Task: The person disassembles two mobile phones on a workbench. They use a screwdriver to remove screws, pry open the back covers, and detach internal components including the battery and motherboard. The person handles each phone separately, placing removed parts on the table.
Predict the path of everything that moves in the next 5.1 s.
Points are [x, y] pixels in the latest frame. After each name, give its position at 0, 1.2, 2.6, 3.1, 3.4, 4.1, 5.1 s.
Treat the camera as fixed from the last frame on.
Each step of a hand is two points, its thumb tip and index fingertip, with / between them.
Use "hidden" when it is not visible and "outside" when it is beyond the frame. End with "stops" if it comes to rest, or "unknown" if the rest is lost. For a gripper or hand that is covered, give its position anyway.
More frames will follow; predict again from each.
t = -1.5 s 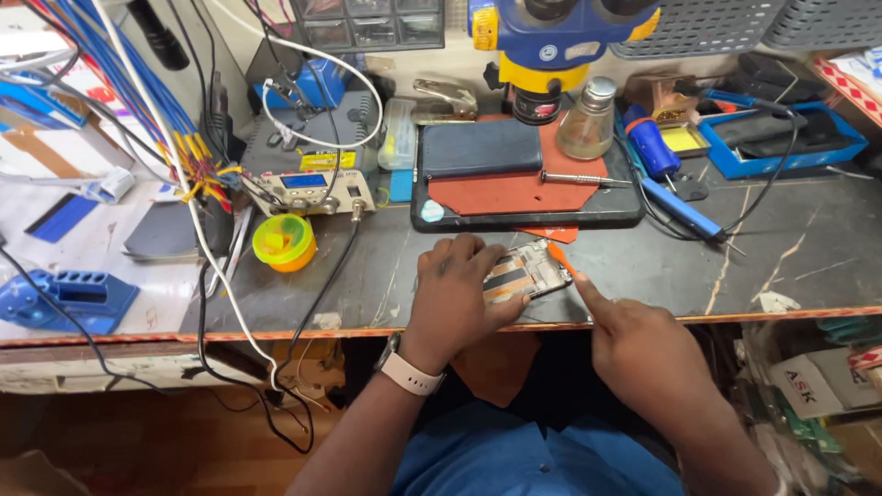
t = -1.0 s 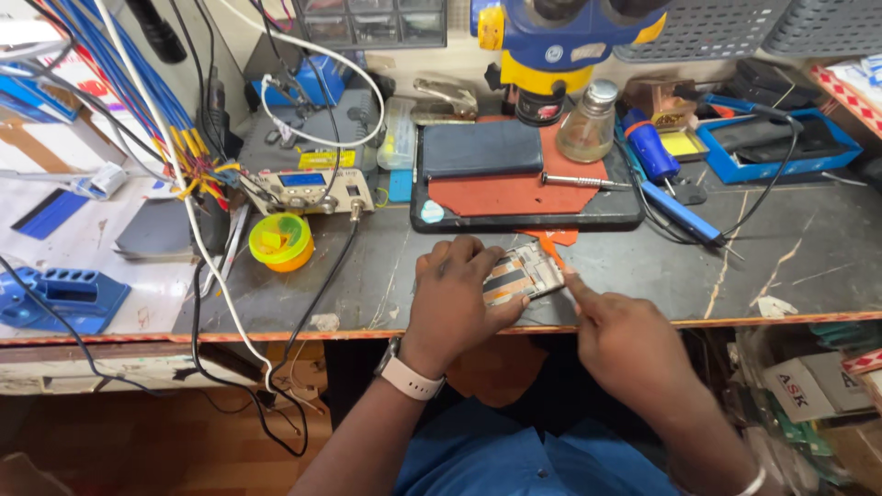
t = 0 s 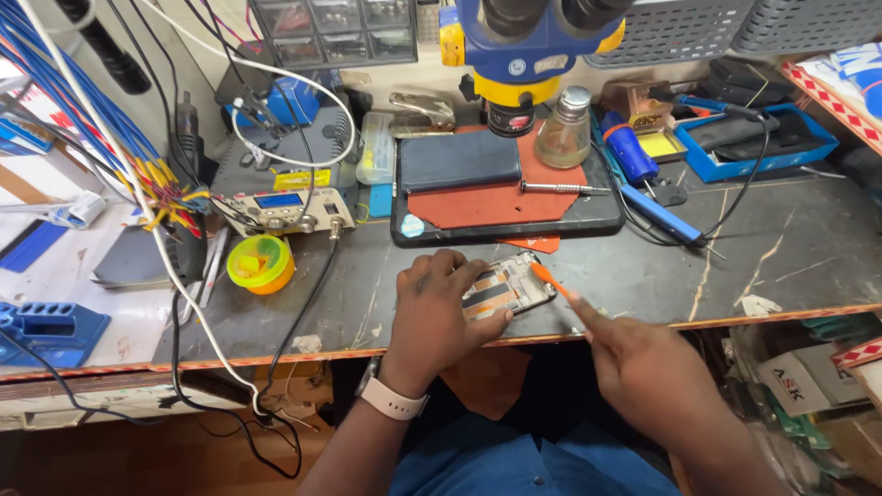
opened smartphone body with black screen: [502, 289] [492, 273] [477, 278] stops
orange and teal toothbrush: [562, 291] [532, 255] [476, 277] [478, 313] [486, 320] [487, 311] [495, 267]
left hand: [506, 316]/[485, 265] [496, 303]/[472, 241] [447, 327]/[418, 272] stops
right hand: [591, 341]/[564, 294] [558, 308]/[540, 266] [499, 324]/[477, 279] [517, 369]/[487, 315] [525, 377]/[498, 320] [520, 354]/[494, 313] [518, 316]/[498, 278]

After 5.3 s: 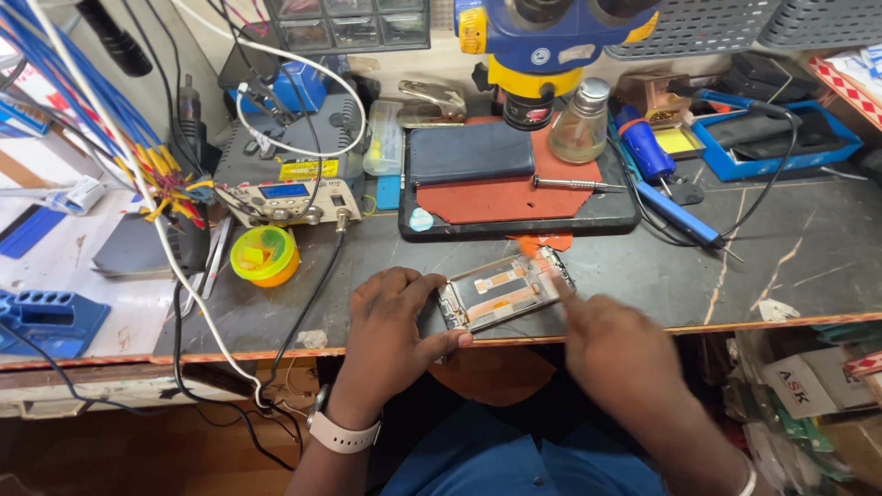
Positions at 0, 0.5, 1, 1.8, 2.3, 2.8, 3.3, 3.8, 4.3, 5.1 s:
orange and teal toothbrush: [551, 273] [544, 285] [568, 281] [585, 270] [614, 277] [608, 304] [573, 318] [509, 330] [499, 306] [502, 293]
right hand: [573, 325]/[557, 280] [580, 332]/[553, 285] [598, 334]/[575, 282] [607, 320]/[588, 274] [631, 329]/[625, 289] [637, 355]/[617, 299] [600, 361]/[595, 345] [550, 387]/[519, 328] [524, 350]/[496, 304] [530, 341]/[505, 294]

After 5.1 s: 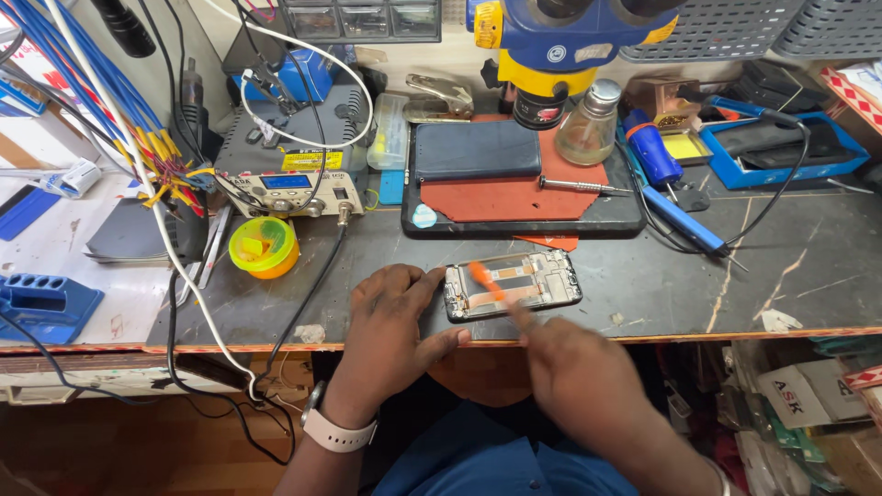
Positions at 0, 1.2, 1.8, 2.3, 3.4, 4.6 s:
opened smartphone body with black screen: [511, 285] [520, 289] [504, 250] [498, 241] stops
orange and teal toothbrush: [504, 298] [689, 225] [703, 233] stops
silver precision screwdriver: [580, 186] [580, 186] [569, 190] [620, 272] [587, 306] [591, 300]
left hand: [465, 338]/[439, 272] [506, 335]/[470, 254] [483, 247]/[474, 255] [514, 276]/[477, 222] [503, 308]/[485, 241] [502, 310]/[484, 244]
right hand: [531, 349]/[507, 298] [702, 242]/[711, 231] [601, 193]/[584, 177] [576, 271]/[574, 256] [565, 312]/[563, 289] [570, 305]/[569, 286]

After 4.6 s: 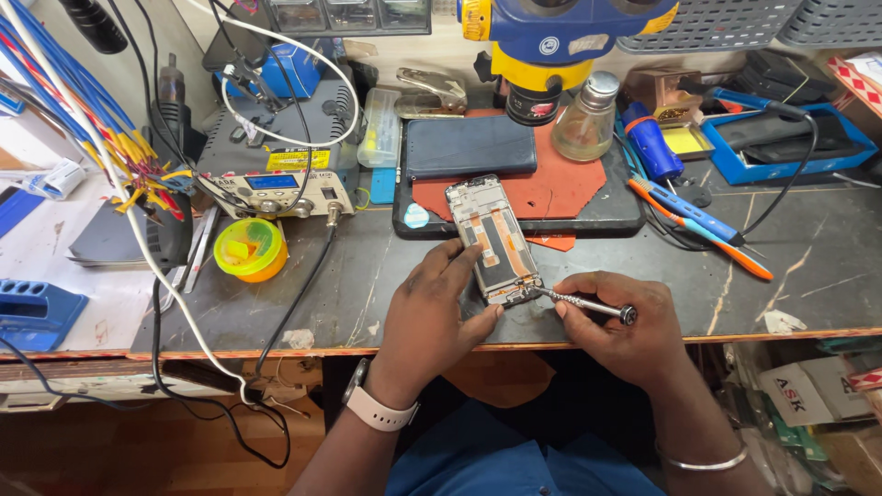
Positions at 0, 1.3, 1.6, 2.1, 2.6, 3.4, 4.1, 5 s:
silver precision screwdriver: [587, 303] [579, 277] [570, 286] [570, 289] [570, 290] [563, 293] [554, 281] [552, 275]
right hand: [565, 307]/[564, 288] [548, 288]/[545, 277] [542, 299]/[540, 288] [541, 298]/[536, 282] [541, 300]/[536, 285] [532, 304]/[527, 286] [526, 290]/[520, 278] [527, 285]/[521, 273]

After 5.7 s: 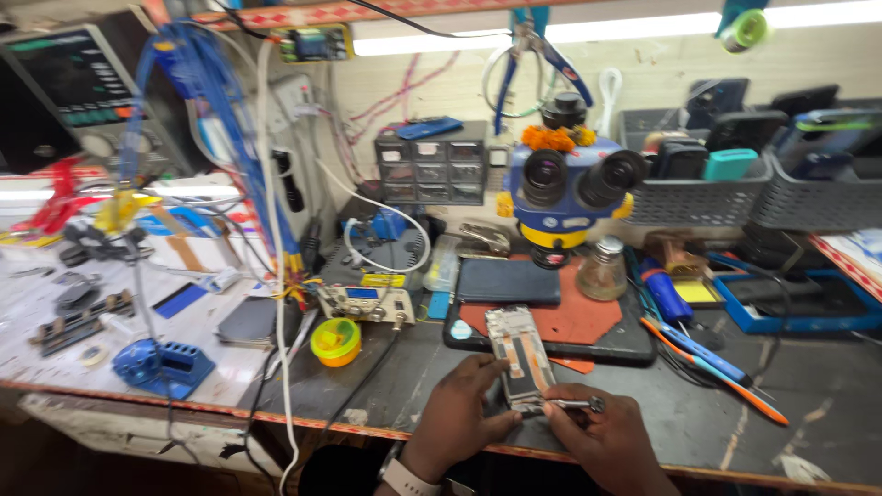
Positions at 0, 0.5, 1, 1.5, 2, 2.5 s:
opened smartphone body with black screen: [521, 358] [522, 361] [522, 360] [510, 366] [527, 355] [534, 404]
silver precision screwdriver: [571, 404] [571, 413] [576, 410] [587, 411] [575, 385] [611, 388]
left hand: [518, 421]/[508, 361] [518, 424]/[509, 363] [526, 421]/[511, 365] [509, 392]/[495, 372] [521, 377]/[495, 340] [478, 402]/[495, 367]
right hand: [552, 409]/[548, 396] [551, 420]/[548, 407] [552, 418]/[549, 407] [565, 422]/[561, 412] [567, 399]/[556, 376] [598, 400]/[567, 394]

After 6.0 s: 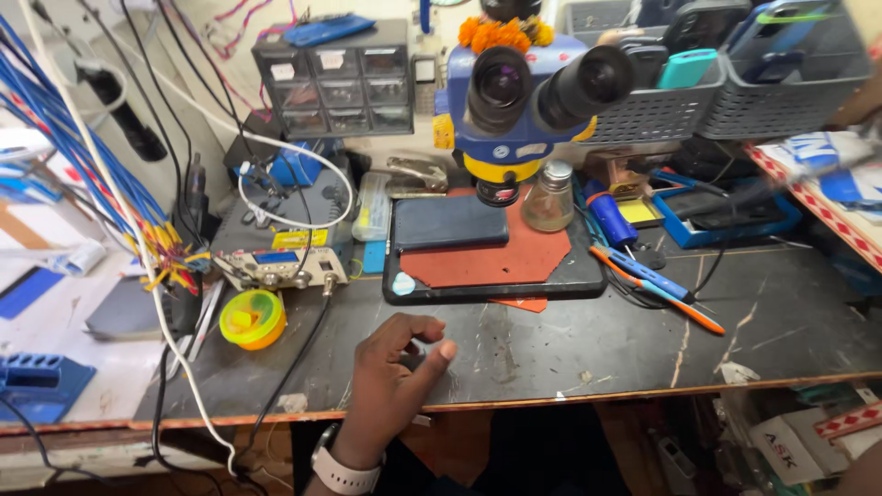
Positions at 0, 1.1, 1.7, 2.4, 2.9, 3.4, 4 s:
opened smartphone body with black screen: hidden [460, 303] [464, 299] [492, 312] [495, 312] [491, 316] [494, 340]
silver precision screwdriver: hidden [542, 372] [532, 383] [552, 312] [551, 305] [560, 298] [573, 294]
left hand: [454, 350]/[441, 328] [468, 304]/[449, 281] [507, 336]/[460, 270] [490, 374]/[458, 270] [493, 376]/[458, 271] [480, 381]/[468, 277] [465, 404]/[488, 299]
right hand: [766, 215]/[776, 187] [514, 354]/[502, 333] [520, 353]/[505, 325] [522, 305]/[505, 283] [521, 313]/[506, 288] [525, 308]/[514, 287] [535, 303]/[517, 290]

